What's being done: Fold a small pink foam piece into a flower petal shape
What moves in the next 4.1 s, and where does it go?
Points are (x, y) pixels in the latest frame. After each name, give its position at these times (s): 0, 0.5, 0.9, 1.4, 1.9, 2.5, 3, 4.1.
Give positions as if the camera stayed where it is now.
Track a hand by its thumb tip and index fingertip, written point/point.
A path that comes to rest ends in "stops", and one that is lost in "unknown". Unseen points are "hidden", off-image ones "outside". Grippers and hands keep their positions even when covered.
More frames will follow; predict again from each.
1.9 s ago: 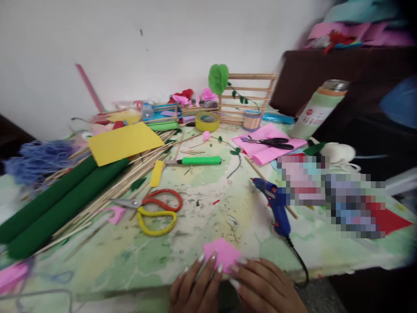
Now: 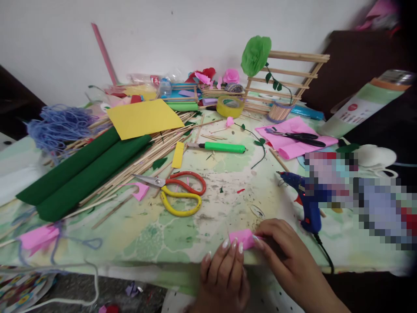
small pink foam piece: (242, 238) (239, 238) (239, 238) (239, 237) (244, 237) (244, 237) (244, 239) (255, 289)
left hand: (241, 267)/(242, 252) (241, 266)/(242, 250) (241, 266)/(242, 249) (242, 265)/(243, 247) (242, 264)/(243, 246) (241, 267)/(242, 248) (241, 265)/(239, 247) (248, 302)/(245, 312)
right hand: (257, 239)/(254, 239) (253, 231)/(254, 241) (253, 232)/(256, 243) (254, 232)/(256, 241) (264, 235)/(260, 231) (249, 267)/(246, 238) (249, 266)/(247, 236) (262, 287)/(250, 301)

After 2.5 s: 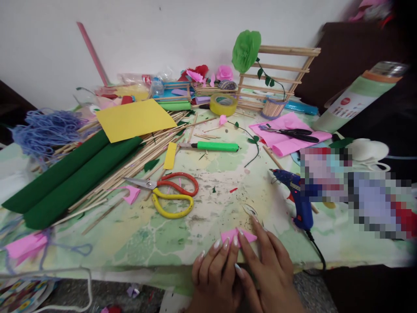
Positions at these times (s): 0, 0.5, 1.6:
small pink foam piece: (237, 237) (237, 238) (244, 290)
left hand: (233, 267)/(235, 247) (233, 265)/(231, 247) (235, 303)/(235, 312)
right hand: (242, 266)/(238, 237) (243, 265)/(239, 235) (249, 288)/(240, 302)

